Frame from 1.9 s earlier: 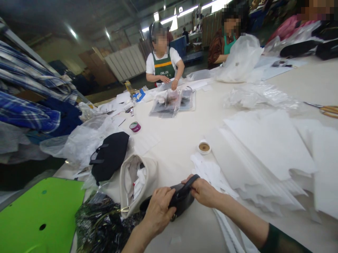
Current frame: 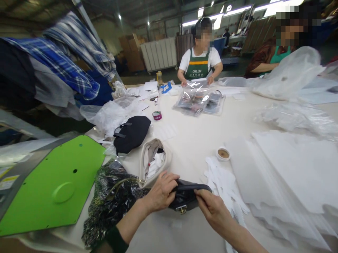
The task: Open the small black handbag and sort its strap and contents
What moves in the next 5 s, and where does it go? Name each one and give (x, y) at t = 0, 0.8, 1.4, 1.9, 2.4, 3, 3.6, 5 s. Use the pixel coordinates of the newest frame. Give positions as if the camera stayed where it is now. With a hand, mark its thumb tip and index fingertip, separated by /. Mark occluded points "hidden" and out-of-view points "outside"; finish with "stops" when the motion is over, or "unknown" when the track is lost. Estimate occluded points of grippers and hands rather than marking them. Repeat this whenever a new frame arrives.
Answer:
small black leather handbag: (184, 197) (179, 200) (180, 198) (179, 196) (180, 197) (179, 196) (178, 196) (179, 207)
left hand: (172, 192)/(177, 191) (176, 193)/(180, 193) (172, 210)/(169, 202) (174, 202)/(173, 199) (172, 207)/(170, 198) (165, 197)/(172, 195) (173, 204)/(171, 201) (171, 222)/(172, 211)
right hand: (199, 197)/(192, 195) (187, 197)/(184, 201) (191, 201)/(187, 201) (190, 196)/(187, 199) (179, 199)/(181, 202) (180, 200)/(179, 203) (178, 199)/(179, 204) (180, 206)/(184, 213)

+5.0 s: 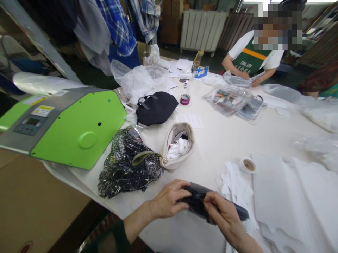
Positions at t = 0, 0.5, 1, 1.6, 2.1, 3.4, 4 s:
small black leather handbag: (202, 200) (200, 199) (203, 201) (202, 199) (201, 198) (199, 209) (201, 207)
left hand: (188, 210)/(191, 199) (184, 209)/(190, 198) (197, 201)/(200, 197) (183, 199)/(188, 200) (186, 210)/(187, 200) (216, 225)/(213, 215) (195, 201)/(198, 192)
right hand: (206, 201)/(206, 208) (206, 203)/(205, 210) (206, 204)/(205, 210) (203, 204)/(201, 210) (202, 203)/(200, 209) (220, 227)/(226, 240) (199, 228)/(196, 216)

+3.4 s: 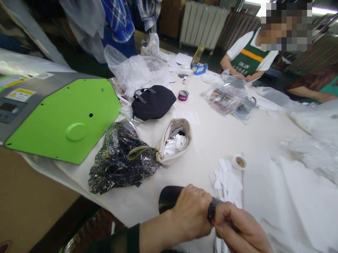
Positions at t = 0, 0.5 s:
left hand: (210, 219)/(207, 209) (190, 197)/(194, 188)
right hand: (216, 221)/(221, 233) (195, 222)/(192, 212)

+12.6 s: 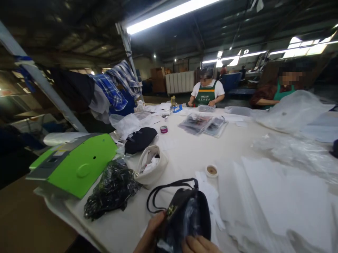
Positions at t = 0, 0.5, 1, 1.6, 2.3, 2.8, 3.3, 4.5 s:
small black leather handbag: (185, 221) (160, 212) (169, 219) (156, 203) (140, 196) (160, 194) (167, 206) (170, 216)
left hand: (166, 211)/(170, 216) (150, 207)/(148, 206) (153, 212)/(151, 209) (147, 213)/(154, 209) (122, 215)/(131, 210) (138, 175)/(142, 172) (144, 229)/(154, 210) (149, 234)/(146, 240)

